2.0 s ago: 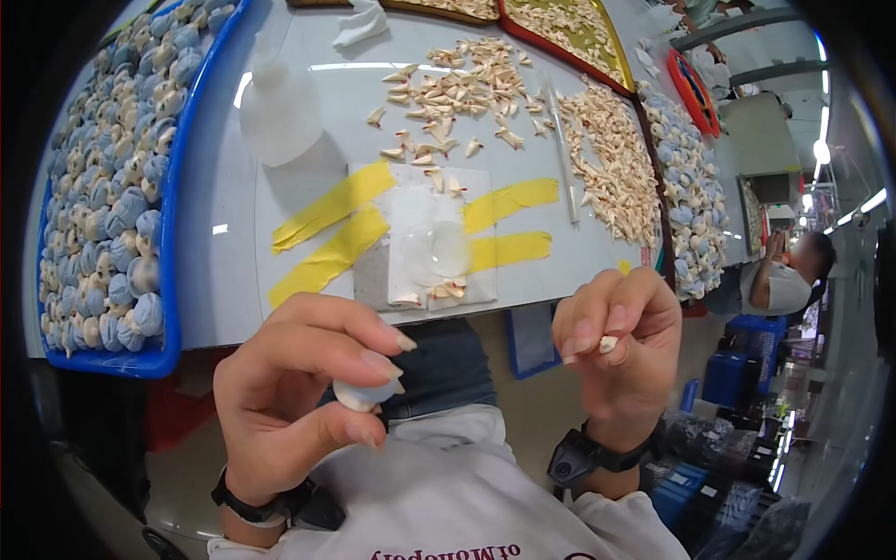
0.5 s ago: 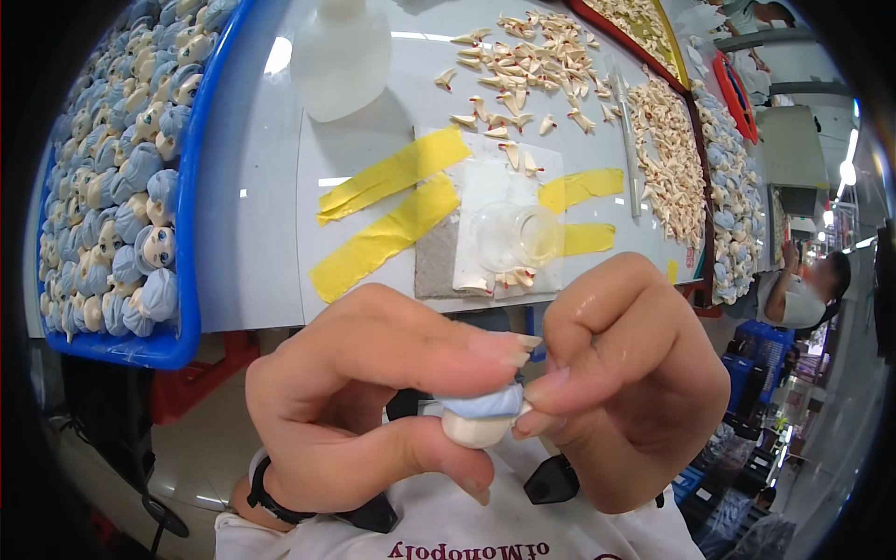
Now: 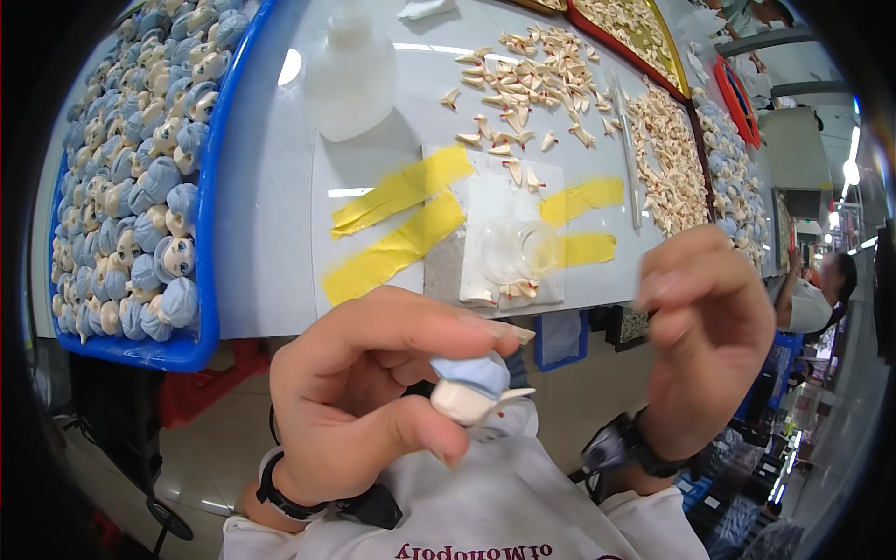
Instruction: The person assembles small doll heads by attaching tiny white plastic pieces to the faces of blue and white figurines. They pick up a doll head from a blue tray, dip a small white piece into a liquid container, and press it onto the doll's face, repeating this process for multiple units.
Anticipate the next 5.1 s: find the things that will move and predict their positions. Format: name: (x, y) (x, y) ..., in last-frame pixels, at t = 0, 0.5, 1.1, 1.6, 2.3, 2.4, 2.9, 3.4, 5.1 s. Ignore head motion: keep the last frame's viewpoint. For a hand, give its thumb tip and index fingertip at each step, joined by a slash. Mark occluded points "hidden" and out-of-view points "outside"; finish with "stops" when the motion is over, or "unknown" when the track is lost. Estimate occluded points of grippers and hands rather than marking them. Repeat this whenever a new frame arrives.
blue-haired doll head: (468, 386) (378, 313) (393, 306) (411, 353) (403, 398) (395, 397) (400, 373) (415, 363) (667, 295)
small white pointed ear piece: (512, 398) (409, 341) (431, 333) (459, 355) (405, 366) (398, 367) (368, 372) hidden hidden
small white pointed ear piece: hidden hidden (642, 154) (718, 201) (680, 306) (667, 300) (629, 260) (559, 251) hidden
left hand: (482, 448)/(453, 316) (354, 353)/(361, 252) (381, 360)/(374, 260) (446, 416)/(376, 305) (407, 477)/(411, 357) (406, 467)/(405, 352) (452, 438)/(403, 351) (456, 434)/(420, 329) (484, 424)/(447, 380)
right hand: (659, 323)/(665, 287) (680, 157)/(674, 137) (653, 164)/(653, 152) (723, 206)/(728, 196) (701, 319)/(688, 289) (684, 312)/(676, 283) (628, 261)/(642, 236) (587, 250)/(595, 233) (665, 317)/(667, 255)

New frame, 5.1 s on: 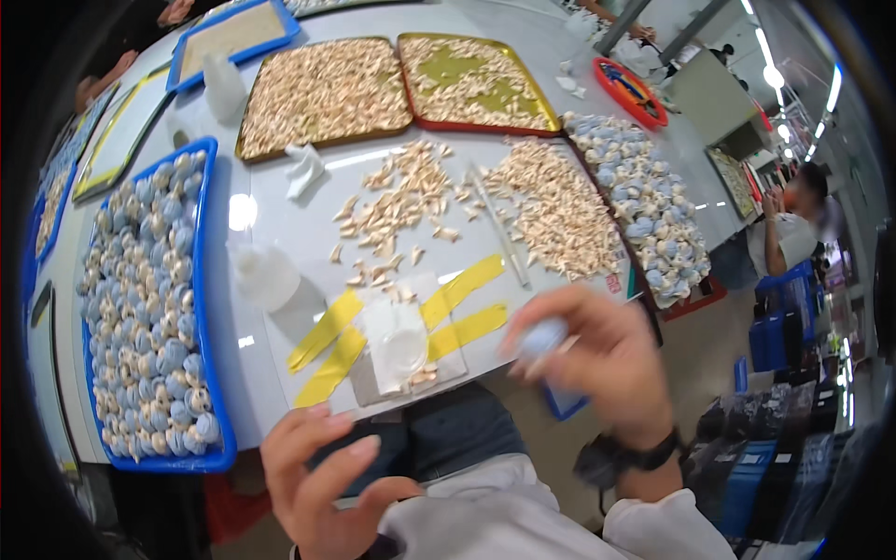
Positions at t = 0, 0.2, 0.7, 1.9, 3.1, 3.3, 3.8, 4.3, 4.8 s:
blue-haired doll head: (540, 343) (692, 205) hidden hidden hidden hidden hidden hidden hidden
blue tray with cardboard liner: (232, 39) (232, 39) (232, 39) (232, 39) (221, 9) (201, 9) hidden hidden hidden
left hand: (420, 475)/(367, 446) (377, 464)/(326, 439) (184, 462)/(162, 441) (180, 148)/(185, 128) (189, 78)/(188, 84) (165, 66)/(163, 63) unknown
right hand: (543, 361)/(530, 311) (689, 222)/(695, 197) (655, 334)/(652, 344) (676, 298)/(677, 295) (696, 309)/(697, 306) (697, 312)/(697, 307) (701, 119)/(702, 106) (397, 52)/(364, 35) (525, 241)/(520, 229)

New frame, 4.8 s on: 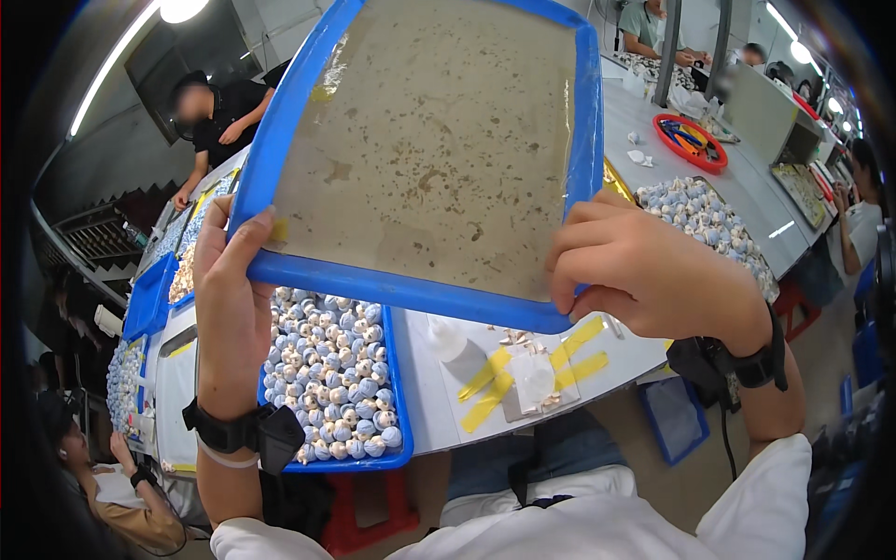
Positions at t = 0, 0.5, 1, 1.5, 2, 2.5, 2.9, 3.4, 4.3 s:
blue tray with cardboard liner: (434, 147) (374, 145) (275, 173) (267, 195) (328, 172) stops
left hand: (261, 208)/(256, 199) (227, 228)/(231, 212) (190, 256)/(193, 250) (221, 243)/(219, 243) (265, 226)/(258, 222) (322, 338)/(327, 305) (416, 201)/(412, 191) (377, 195)/(377, 187) (406, 188)/(409, 167)
right hand: (586, 309)/(579, 305) (680, 267)/(651, 261) (673, 247)/(647, 243) (693, 282)/(690, 282) (696, 309)/(699, 310) (661, 330)/(663, 327) (692, 349)/(697, 343) (692, 343)/(695, 339) (688, 335)/(694, 334)

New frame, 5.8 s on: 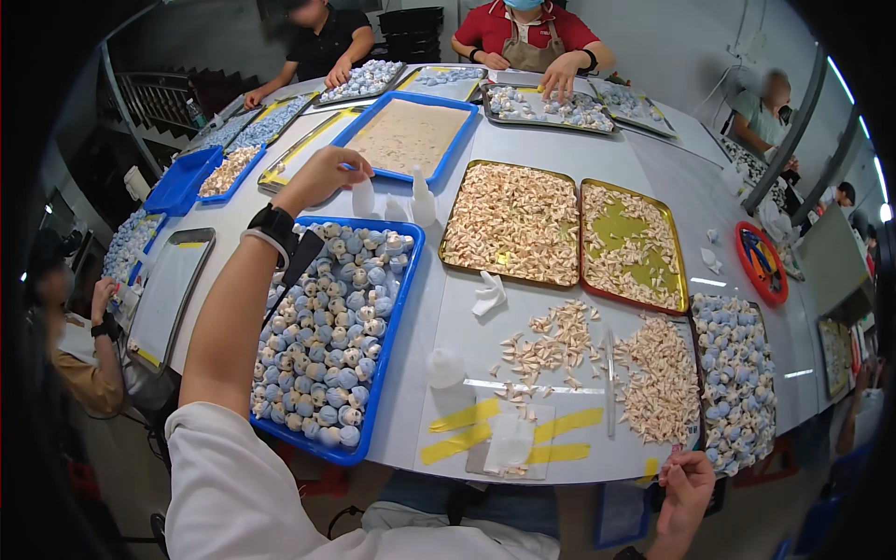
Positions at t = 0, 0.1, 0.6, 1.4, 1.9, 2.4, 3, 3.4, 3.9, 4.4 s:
blue-haired doll head: hidden hidden hidden hidden hidden hidden (302, 357) (395, 506) (445, 486) (436, 473)
small white pointed ear piece: hidden hidden hidden hidden hidden hidden hidden (601, 499) (565, 485) (543, 447)
left hand: (363, 176)/(362, 178) (363, 189)/(366, 189) (341, 183)/(345, 162) (321, 361)/(321, 320) (304, 374)/(312, 347) (315, 370)/(320, 356) (308, 369)/(303, 357) (398, 516)/(399, 501) (450, 509)/(448, 487) (436, 490)/(443, 464)
right hand: (674, 463)/(679, 461) (672, 466)/(677, 464) (675, 478)/(676, 475) (666, 507)/(668, 499) (662, 495)/(663, 493) (643, 510)/(651, 504) (618, 503)/(627, 500) (607, 494)/(615, 493) (566, 484)/(577, 482) (550, 451)/(555, 443)

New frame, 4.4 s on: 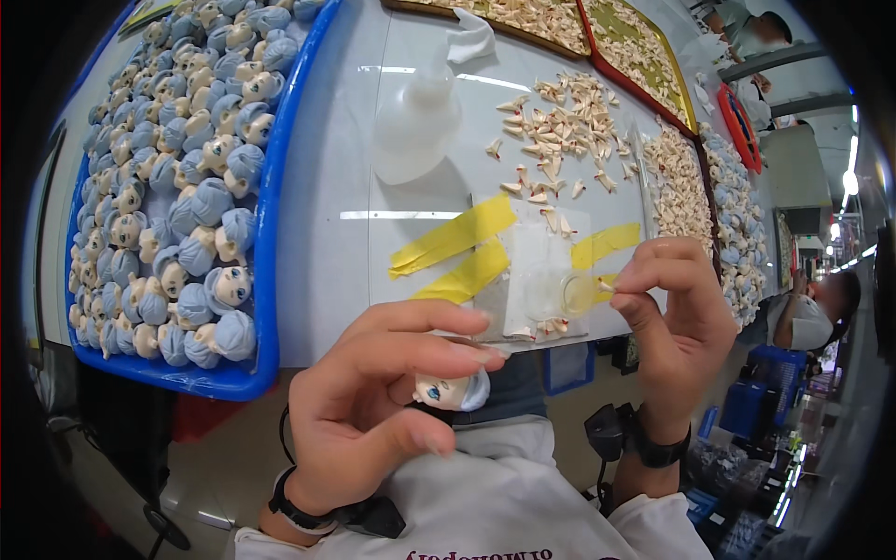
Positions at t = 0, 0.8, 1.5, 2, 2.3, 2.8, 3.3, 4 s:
blue-haired doll head: (451, 385) (529, 422) (515, 396) (453, 380) (484, 375) (508, 388) (514, 398) (498, 385)
small white pointed ear piece: (605, 286) (560, 426) hidden hidden hidden hidden hidden hidden
left hand: (478, 434)/(450, 352) (549, 480)/(520, 385) (534, 467)/(514, 404) (498, 431)/(417, 333) (515, 437)/(447, 339) (527, 438)/(503, 358) (528, 443)/(518, 371) (529, 446)/(474, 357)
right hand: (613, 292)/(631, 278) (569, 417)/(597, 421) (677, 318)/(696, 298) (679, 206)/(682, 193) (670, 212)/(672, 202) (666, 204)/(667, 194) (671, 208)/(672, 197) (734, 265)/(735, 256)

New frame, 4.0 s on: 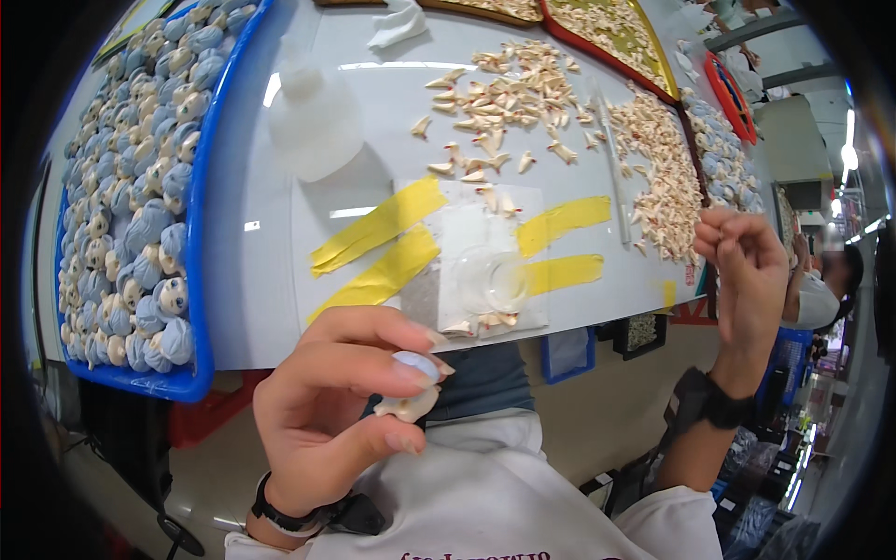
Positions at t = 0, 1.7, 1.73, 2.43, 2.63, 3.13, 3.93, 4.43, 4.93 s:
blue-haired doll head: (410, 388) (403, 395) (406, 393) (426, 397) (438, 411) (454, 424) (763, 227) hidden hidden
small white pointed ear piece: hidden (373, 398) (377, 396) (392, 393) (401, 403) hidden hidden hidden hidden
small white pointed ear piece: hidden (549, 286) (540, 281) (553, 356) (521, 426) (483, 430) hidden hidden hidden
left hand: (444, 459)/(388, 357) (441, 468)/(395, 371) (446, 467)/(398, 371) (447, 464)/(418, 343) (468, 475)/(427, 352) (468, 459)/(442, 403) unknown
right hand: (723, 238)/(724, 227) (578, 277)/(584, 254) (573, 279)/(576, 256) (535, 350)/(572, 315) (500, 436)/(541, 396) (476, 421)/(519, 402) (757, 230)/(767, 213) (699, 202)/(699, 171) (674, 193)/(675, 186)

